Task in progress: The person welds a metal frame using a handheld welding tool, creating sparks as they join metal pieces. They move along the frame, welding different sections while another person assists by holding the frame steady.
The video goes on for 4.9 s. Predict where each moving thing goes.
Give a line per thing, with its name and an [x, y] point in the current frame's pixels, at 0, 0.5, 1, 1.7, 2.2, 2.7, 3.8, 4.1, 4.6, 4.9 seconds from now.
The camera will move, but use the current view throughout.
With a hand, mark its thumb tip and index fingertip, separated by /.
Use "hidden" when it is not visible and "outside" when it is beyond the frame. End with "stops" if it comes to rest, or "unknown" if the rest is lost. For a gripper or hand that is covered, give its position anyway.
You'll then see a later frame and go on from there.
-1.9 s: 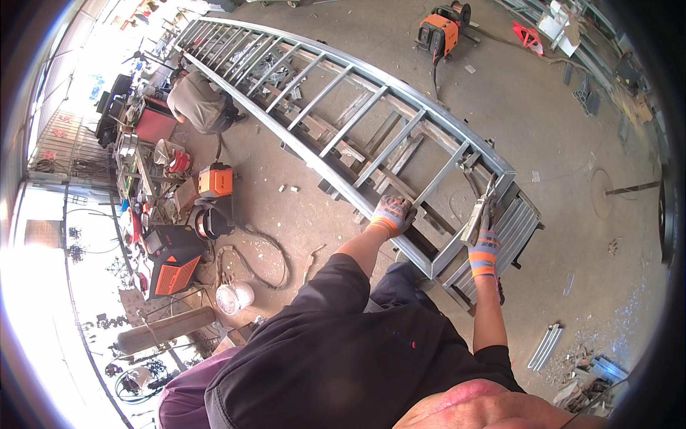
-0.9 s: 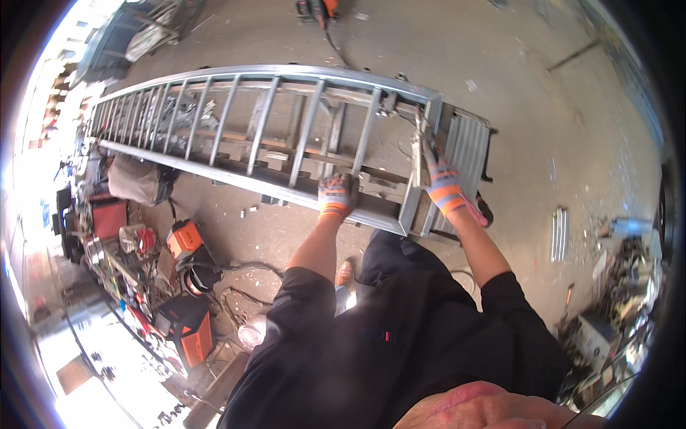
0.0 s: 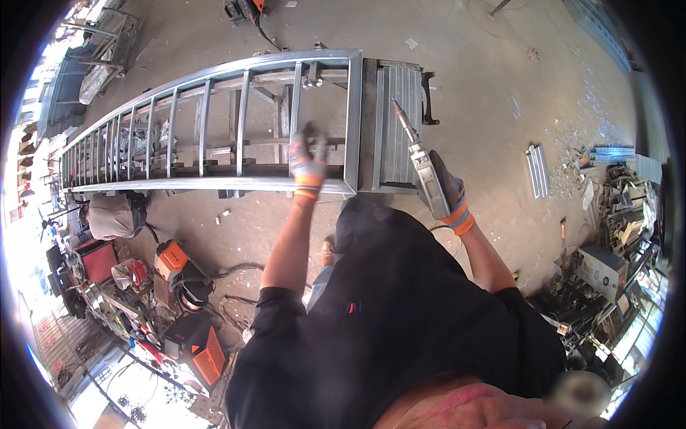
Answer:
silver handheld laser welding gun: [427, 177] [432, 213] [454, 211] [440, 219] [431, 213] [425, 203] [403, 204] stops
left hand: [324, 138]/[311, 124] [423, 138]/[432, 147] [293, 145]/[274, 141] [298, 151]/[288, 149] [299, 152]/[290, 151] [304, 153]/[292, 149] [298, 157]/[290, 156] stops
right hand: [422, 186]/[427, 155] [416, 220]/[435, 186] [438, 218]/[457, 192] [424, 225]/[443, 194] [416, 221]/[434, 189] [414, 208]/[426, 181] [403, 219]/[408, 189] [401, 218]/[408, 186] stops

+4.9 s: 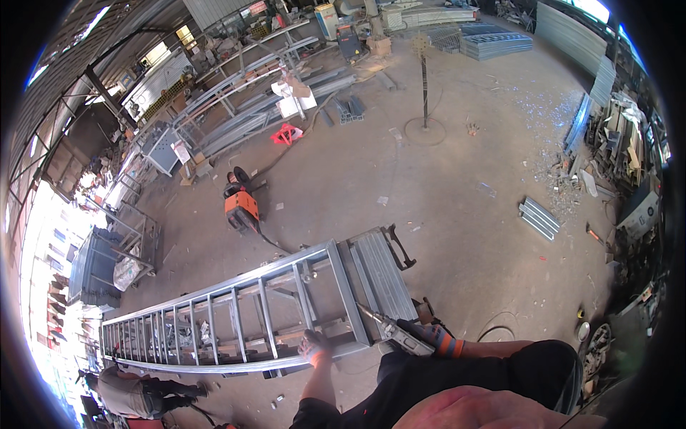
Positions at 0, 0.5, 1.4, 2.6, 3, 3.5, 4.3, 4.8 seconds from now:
silver handheld laser welding gun: [402, 337] [404, 336] [423, 323] stops
right hand: [409, 348]/[399, 320] [410, 344]/[399, 321] [419, 336]/[416, 311] [421, 334]/[417, 307] [423, 335]/[419, 308] [419, 336]/[415, 308] [425, 337]/[422, 313] [424, 338]/[419, 314]

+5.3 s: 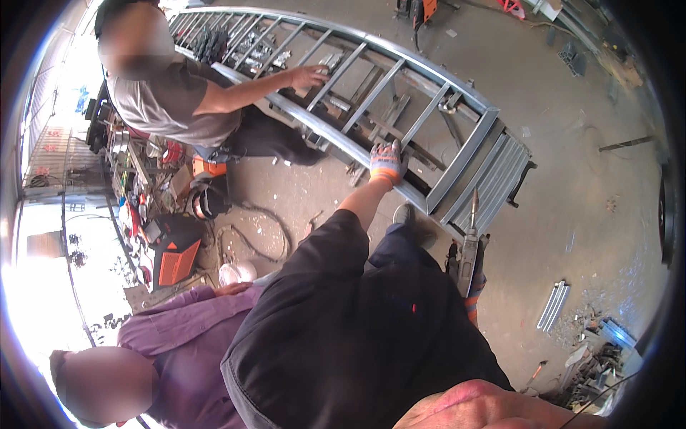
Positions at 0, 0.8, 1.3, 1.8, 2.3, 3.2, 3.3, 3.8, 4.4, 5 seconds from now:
silver handheld laser welding gun: [468, 257] [503, 235] [451, 209] [449, 266] [427, 283] [453, 254] [456, 251] [451, 244] [452, 230] [453, 226]
left hand: [406, 155]/[396, 146] [413, 154]/[404, 149] [401, 157]/[392, 148] [404, 159]/[392, 141] [404, 148]/[397, 128] [361, 124]/[386, 108] [362, 115]/[383, 102] [401, 215]/[404, 206] [439, 261]/[442, 253] [440, 258]/[444, 251]
right hand: [454, 262]/[477, 247] [478, 257]/[491, 233] [431, 211]/[470, 188] [447, 261]/[473, 251] [417, 291]/[429, 275] [462, 271]/[446, 252] [463, 267]/[448, 248] [463, 259]/[446, 240] [439, 261]/[444, 244] [441, 261]/[444, 240]

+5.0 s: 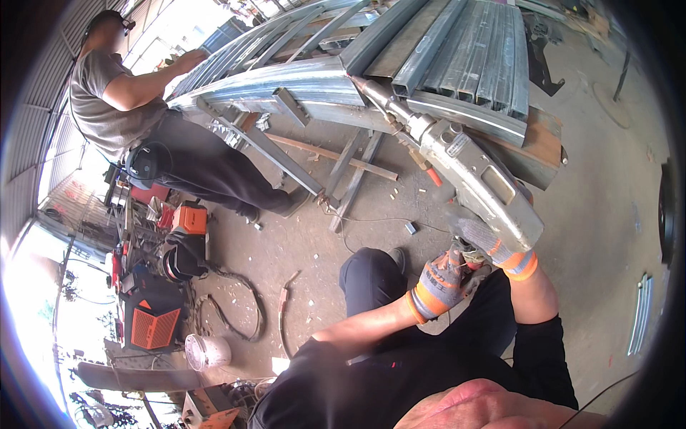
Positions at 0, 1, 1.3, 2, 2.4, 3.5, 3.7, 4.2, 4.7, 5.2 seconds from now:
silver handheld laser welding gun: [467, 172] [473, 173] [473, 174] [474, 177] [474, 178] [476, 182] [477, 182] [514, 190] [611, 286] hidden
left hand: [472, 281]/[475, 260] [472, 286]/[477, 266] [471, 287]/[475, 265] [475, 287]/[477, 267] [475, 288]/[477, 265] [473, 286]/[474, 261] [476, 287]/[477, 267] [486, 307]/[492, 267] [469, 329]/[483, 308] [554, 339]/[561, 301]
right hand: [460, 239]/[450, 184] [454, 229]/[461, 189] [460, 231]/[464, 184] [457, 231]/[460, 192] [458, 232]/[461, 192] [460, 233]/[463, 195] [459, 232]/[465, 195] [505, 240]/[490, 197] [623, 297]/[595, 280] unknown

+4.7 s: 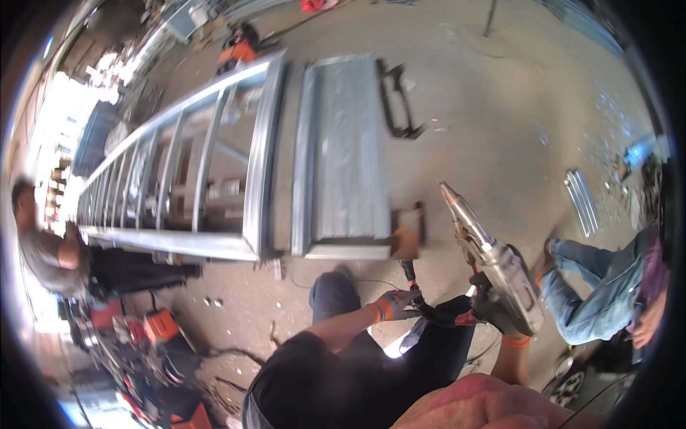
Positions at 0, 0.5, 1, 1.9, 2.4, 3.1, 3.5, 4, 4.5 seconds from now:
silver handheld laser welding gun: [502, 273] [598, 46] hidden hidden hidden [48, 150] [55, 202] [110, 206] [114, 208]
left hand: [418, 315]/[421, 293] [467, 319]/[464, 293] [448, 8]/[426, 9] [245, 44]/[237, 61] [230, 101]/[230, 119] [131, 185]/[140, 200] [148, 200]/[153, 212] [154, 200]/[160, 200] [154, 197]/[159, 200]
right hand: [509, 286]/[490, 266] [595, 65]/[583, 39] unknown

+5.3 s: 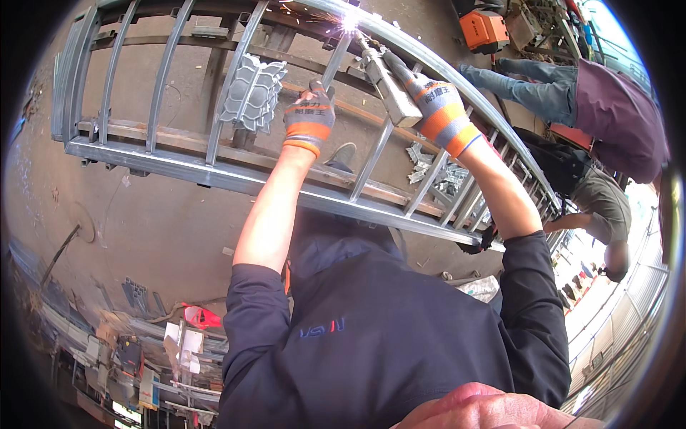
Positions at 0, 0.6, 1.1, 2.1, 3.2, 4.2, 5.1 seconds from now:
silver handheld laser welding gun: [390, 88] [394, 91] [398, 93] [435, 122] [436, 125] [470, 158] [467, 149]
left hand: [323, 102]/[311, 89] [319, 95]/[312, 88] [316, 97]/[309, 89] [365, 129]/[360, 120] [363, 130]/[357, 116] [425, 160]/[412, 140] [418, 149]/[406, 140]
right hand: [406, 103]/[394, 57] [416, 103]/[394, 55] [422, 102]/[397, 58] [450, 140]/[443, 102] [451, 146]/[441, 101] [480, 177]/[478, 139] [477, 166]/[476, 144]

